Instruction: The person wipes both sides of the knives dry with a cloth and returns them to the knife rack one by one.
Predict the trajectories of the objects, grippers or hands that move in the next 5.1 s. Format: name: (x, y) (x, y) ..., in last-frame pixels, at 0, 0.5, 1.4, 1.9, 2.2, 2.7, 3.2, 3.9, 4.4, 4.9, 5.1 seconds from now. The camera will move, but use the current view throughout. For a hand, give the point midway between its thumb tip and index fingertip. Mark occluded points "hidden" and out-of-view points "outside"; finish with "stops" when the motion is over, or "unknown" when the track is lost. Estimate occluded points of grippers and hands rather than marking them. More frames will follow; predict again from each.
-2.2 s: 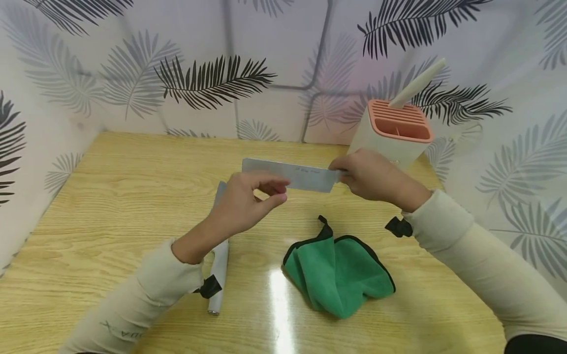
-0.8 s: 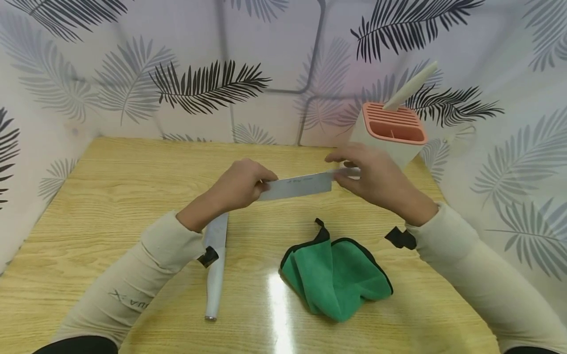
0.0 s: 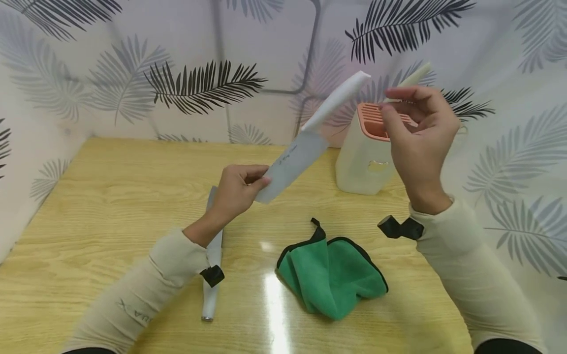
white-handled cleaver: (308, 141) (309, 139) (319, 143) (414, 39) (431, 37) (434, 39) (424, 54) (394, 98) (386, 106) stops
left hand: (274, 174) (285, 182) (294, 190) (288, 196) (288, 199) (287, 200) (286, 200) (282, 198) (277, 196) (267, 193) (257, 187)
right hand: (378, 104) (333, 114) (315, 120) (420, 4) (439, 2) (429, 15) (417, 38) (400, 79) (403, 92) (403, 98) (409, 98)

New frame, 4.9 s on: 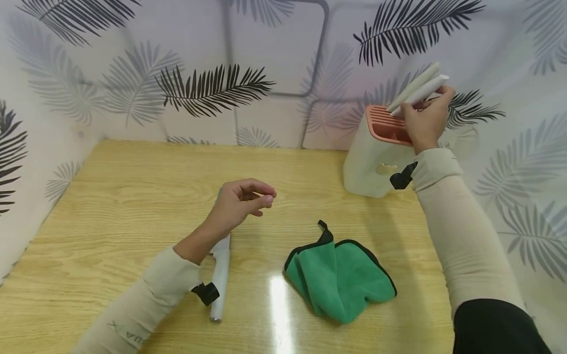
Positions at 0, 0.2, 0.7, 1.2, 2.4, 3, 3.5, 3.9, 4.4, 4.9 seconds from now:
white-handled santoku knife: (221, 250) (221, 250) (221, 250) (221, 250) (228, 243) (241, 217) (252, 197) (265, 195) (262, 193) (260, 194)
left hand: (275, 194) (265, 188) (251, 187) (239, 195) (231, 196) (232, 199) (259, 215) (271, 217) stops
right hand: (411, 100) (417, 100) (304, 149) (245, 242) (237, 247) (247, 223) (258, 204) (270, 201) (317, 237) (333, 289)

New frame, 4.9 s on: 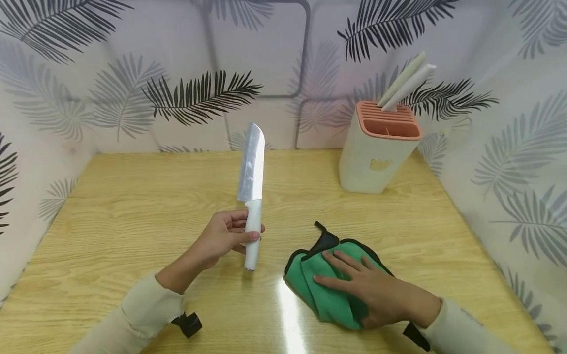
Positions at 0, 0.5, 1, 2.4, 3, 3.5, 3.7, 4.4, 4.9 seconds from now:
white-handled santoku knife: (252, 199) (258, 201) (279, 202) (288, 206) (285, 208) (273, 195) (287, 204) (280, 195) (264, 177)
green cloth with black trim: (338, 280) (327, 262) (282, 182) (300, 149) (295, 142) (269, 186) (296, 152) (281, 157) (268, 190)
left hand: (263, 222) (268, 225) (283, 226) (290, 234) (286, 234) (279, 226) (287, 229) (286, 220) (274, 208)
right hand: (332, 290) (323, 256) (291, 187) (303, 162) (298, 157) (278, 191) (286, 163) (288, 155) (280, 191)

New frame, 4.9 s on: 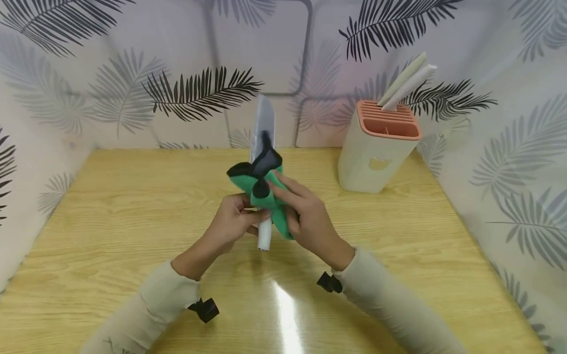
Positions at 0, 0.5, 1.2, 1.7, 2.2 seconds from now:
white-handled santoku knife: (264, 175) (279, 182) (268, 172) (272, 162) (277, 170)
green cloth with black trim: (268, 187) (280, 179) (287, 224) (291, 209) (292, 204)
right hand: (280, 188) (296, 176) (286, 210) (293, 189) (295, 189)

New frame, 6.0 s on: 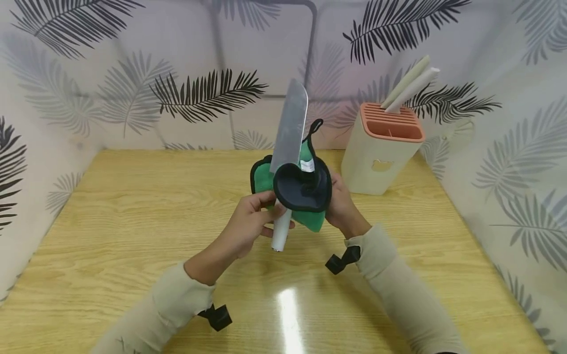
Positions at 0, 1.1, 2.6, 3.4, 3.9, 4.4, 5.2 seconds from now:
white-handled santoku knife: (286, 168) (262, 157) (265, 163) (277, 167) (278, 165) (269, 160) (271, 168)
green cloth with black trim: (297, 184) (276, 227) (290, 233) (287, 223) (294, 229) (286, 257) (308, 277)
left hand: (289, 200) (271, 182) (272, 188) (280, 192) (283, 192) (276, 186) (277, 192)
right hand: (306, 174) (289, 207) (282, 242) (296, 209) (296, 206) (289, 234) (313, 259)

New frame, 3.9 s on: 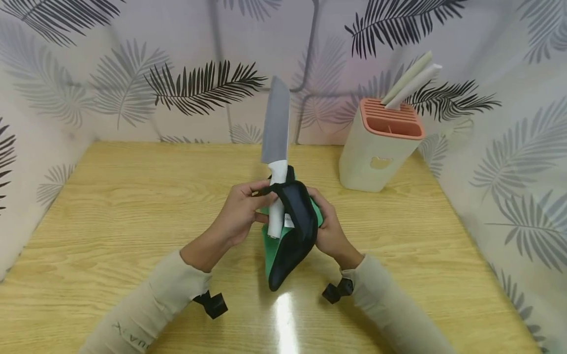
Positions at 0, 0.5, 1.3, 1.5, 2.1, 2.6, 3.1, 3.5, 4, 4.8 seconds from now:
white-handled santoku knife: (276, 160) (268, 156) (269, 164) (269, 164) (276, 169) (278, 176) (284, 181) (293, 175) (304, 165) (305, 170)
green cloth with black trim: (292, 226) (283, 254) (305, 273) (321, 265) stops
left hand: (281, 189) (274, 182) (275, 188) (275, 188) (280, 192) (284, 198) (288, 205) (286, 205) (288, 206) (283, 203)
right hand: (294, 203) (287, 231) (310, 255) (322, 250) (312, 197) (286, 180) (285, 184) (294, 180) (305, 170) (316, 170)

